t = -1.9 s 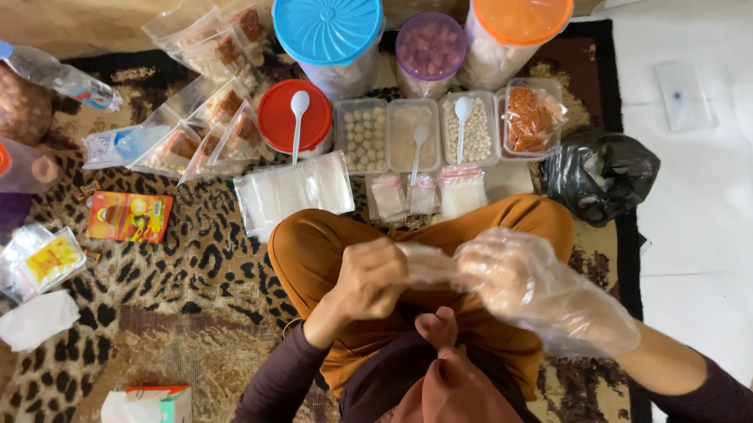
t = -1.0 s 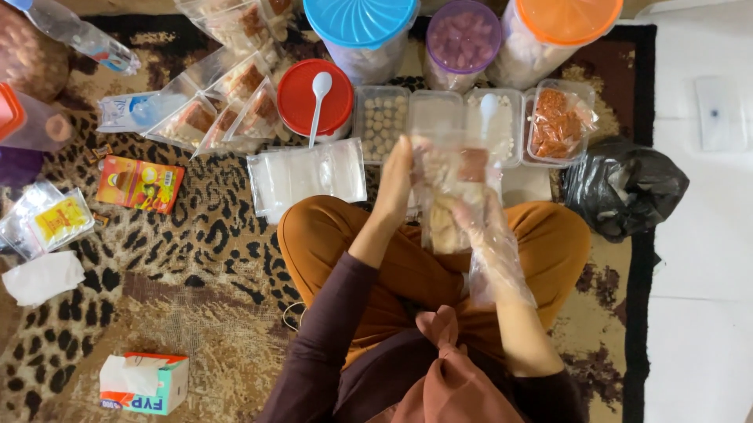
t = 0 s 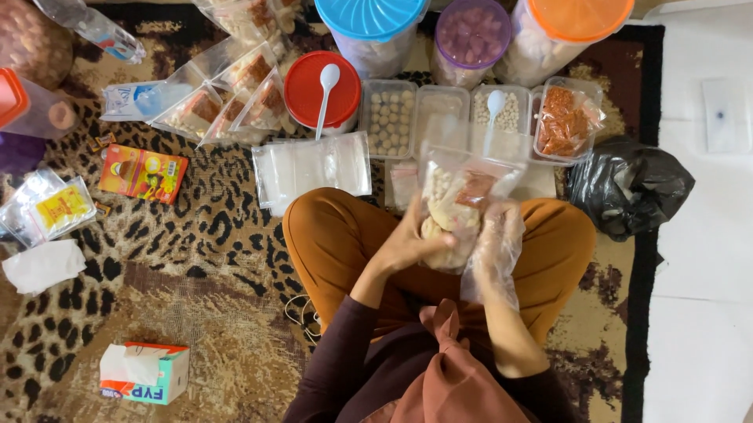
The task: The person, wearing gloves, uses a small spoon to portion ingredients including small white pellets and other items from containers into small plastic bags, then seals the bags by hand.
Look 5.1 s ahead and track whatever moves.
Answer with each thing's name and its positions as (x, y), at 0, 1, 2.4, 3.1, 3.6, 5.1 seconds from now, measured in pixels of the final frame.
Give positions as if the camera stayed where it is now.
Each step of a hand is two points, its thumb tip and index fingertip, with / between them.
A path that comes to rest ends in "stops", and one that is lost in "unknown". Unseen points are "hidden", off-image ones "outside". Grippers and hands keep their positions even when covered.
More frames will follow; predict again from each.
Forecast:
clear zip bag filled with snacks and seasoning: (461, 206) (459, 212) (469, 197) (472, 175) (478, 204) (308, 222)
left hand: (461, 245)/(444, 189) (448, 234)/(435, 202) (403, 212)/(418, 211) (432, 235)/(395, 184) (418, 261)/(401, 235) (328, 242)/(321, 232)
right hand: (495, 199)/(488, 215) (506, 158)/(512, 167) (532, 175)/(510, 169) (559, 172)/(540, 175) (555, 160)/(551, 179) (562, 203)/(547, 202)

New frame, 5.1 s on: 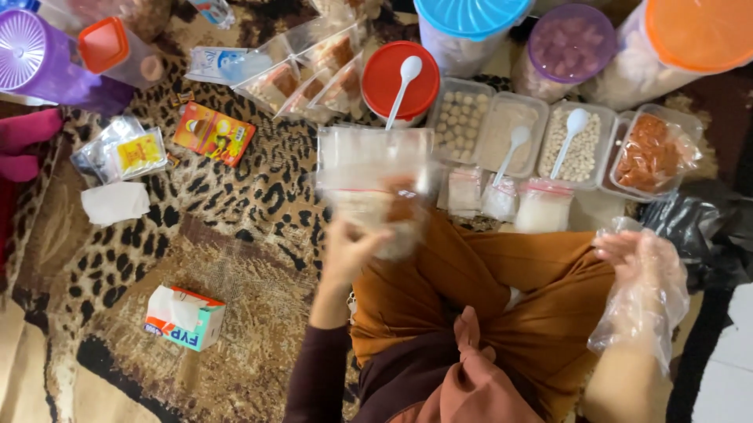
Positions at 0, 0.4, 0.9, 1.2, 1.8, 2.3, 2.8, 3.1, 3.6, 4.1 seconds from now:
clear zip bag filled with snacks and seasoning: (376, 209) (234, 189) (266, 142) (271, 135) (276, 125) stops
left hand: (392, 232)/(386, 221) (251, 192)/(224, 196) (279, 145)/(248, 158) (285, 145)/(262, 147) (287, 136)/(266, 140) (287, 148)/(226, 158) (303, 188)/(289, 182) (464, 184)/(463, 176) (459, 188)/(446, 181) (454, 188)/(448, 185)
right hand: (646, 240)/(628, 235) (597, 240)/(583, 240) (589, 227)/(578, 229) (575, 219)/(565, 221) (557, 213)/(544, 216) (562, 215)/(549, 220) (571, 221)/(559, 220) (589, 234)/(572, 232) (603, 252)/(585, 251) (602, 248)/(585, 249)

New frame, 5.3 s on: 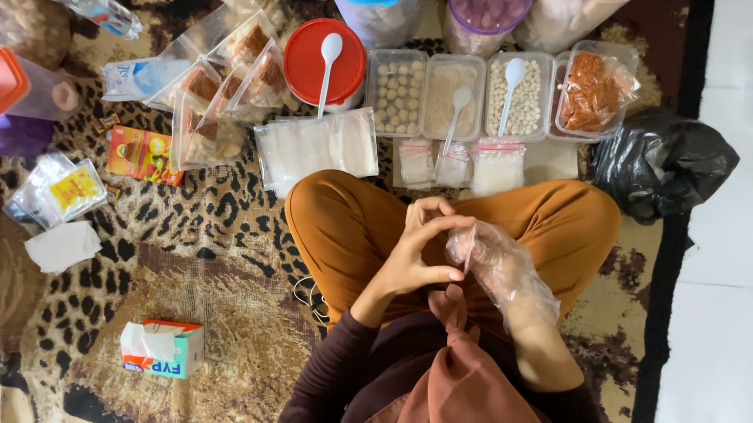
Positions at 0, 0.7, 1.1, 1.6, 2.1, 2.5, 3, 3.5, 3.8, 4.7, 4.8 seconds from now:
small clear zip bag with red seal: (459, 246) (452, 230) (457, 231) (458, 227) (459, 229) (462, 236) (457, 234) (454, 229) stops
left hand: (462, 287)/(470, 220) (473, 245)/(460, 207) (461, 235)/(459, 217) (454, 220)/(454, 226) (453, 260)/(466, 244) (465, 249)/(466, 213) (457, 224)/(455, 224) (452, 218)/(451, 214) (456, 225)/(455, 225) (450, 244)/(454, 241) (445, 255)/(451, 244)
right hand: (480, 246)/(470, 240) (479, 233)/(476, 215) (468, 227)/(465, 223) (459, 223)/(463, 214) (466, 214)/(489, 211) (475, 226)/(498, 211) (464, 225)/(460, 220) (466, 217)/(468, 216) (458, 221)/(462, 218) (451, 219)/(463, 220) (456, 217)/(468, 222)

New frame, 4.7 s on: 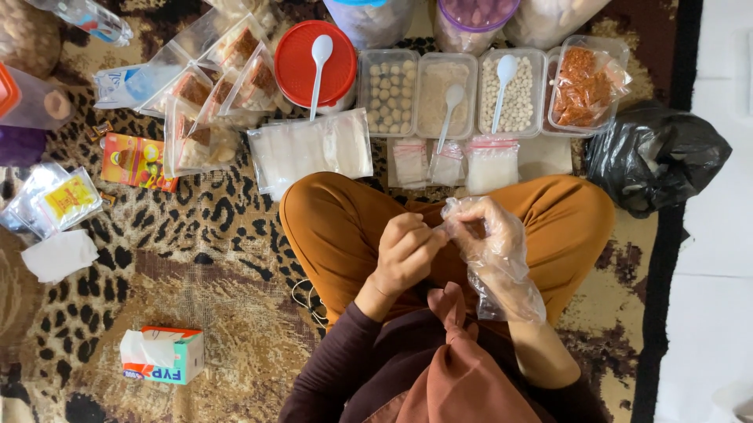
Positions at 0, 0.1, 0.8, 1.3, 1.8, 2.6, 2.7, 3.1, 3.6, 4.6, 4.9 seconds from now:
small clear zip bag with red seal: (444, 229) (443, 229) (447, 227) (442, 229) (443, 235) (442, 236) (442, 236) (442, 234) (442, 240) (446, 248) (444, 247)
left hand: (442, 243)/(447, 240) (438, 254)/(444, 243) (464, 249)/(457, 194) (422, 211)/(466, 207) (436, 221)/(440, 221) (445, 218)/(442, 217) (444, 217)/(442, 217) (452, 214)/(447, 216) (455, 218)/(451, 220) (463, 225)/(458, 226) (462, 224)/(456, 223)
right hand: (443, 218)/(455, 219) (448, 216)/(459, 220) (456, 209)/(457, 206) (477, 205)/(477, 199) (455, 229)/(455, 219) (446, 234)/(444, 234) (442, 244)/(439, 237) (438, 247)/(436, 234) (445, 243)/(447, 248) (438, 256)/(443, 254) (443, 256)/(431, 250)

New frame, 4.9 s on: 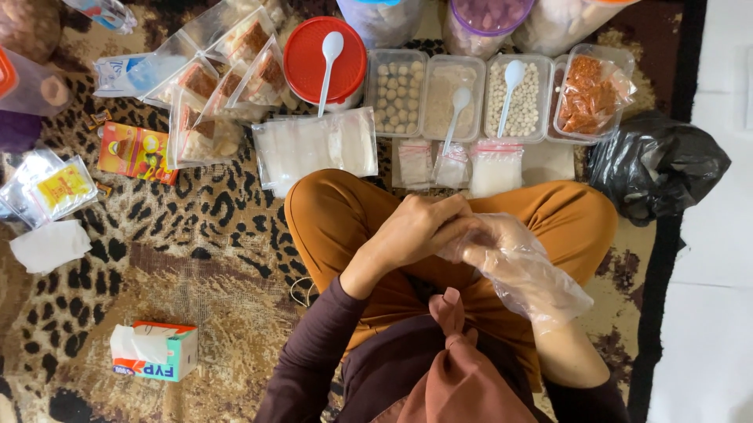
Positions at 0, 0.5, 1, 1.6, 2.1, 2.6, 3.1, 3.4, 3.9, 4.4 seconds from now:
small clear zip bag with red seal: (456, 247) (453, 239) (458, 235) (472, 230) (476, 220) (468, 229) (471, 236) (468, 232) (469, 234) (463, 237)
left hand: (475, 224)/(468, 222) (465, 214)/(464, 215) (458, 210)/(464, 211) (485, 242)/(478, 209) (487, 261)/(484, 202) (491, 256)/(488, 201) (476, 263)/(485, 213) (483, 259)/(487, 208) (470, 220)/(480, 200) (475, 229)/(472, 224)
right hand: (455, 255)/(443, 249) (453, 246)/(454, 242) (461, 242)/(463, 245) (480, 225)/(493, 231) (492, 216)/(506, 191) (491, 223)/(520, 181) (499, 235)/(520, 191) (496, 236)/(516, 186) (489, 228)/(517, 186) (484, 231)/(512, 187)

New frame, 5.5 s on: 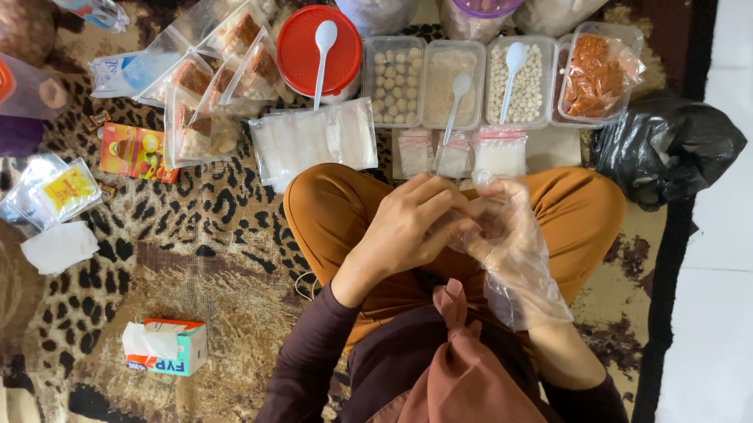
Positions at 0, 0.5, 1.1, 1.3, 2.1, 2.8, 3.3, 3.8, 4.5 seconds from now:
small clear zip bag with red seal: (459, 231) (470, 223) (472, 211) (469, 194) (445, 121) (443, 115) (428, 98) (383, 63) (390, 67)
clear rectangular container lid: (520, 81) (520, 81) (520, 81) (520, 81) (520, 81) (520, 81) (520, 81) (519, 84) (508, 60)
left hand: (477, 223)/(468, 212) (479, 215)/(469, 215) (471, 188)/(476, 196) (473, 180)/(476, 181) (456, 136)/(455, 98) (459, 128)/(457, 91) (446, 107)/(441, 74) (389, 60)/(390, 51) (403, 63)/(392, 47)
right hand: (457, 228)/(480, 195) (458, 232)/(480, 192) (489, 214)/(522, 179) (476, 203)/(498, 164) (454, 120)/(464, 91) (451, 110)/(461, 79) (452, 78)/(462, 63) (468, 129)/(465, 119) (539, 106)/(538, 106)

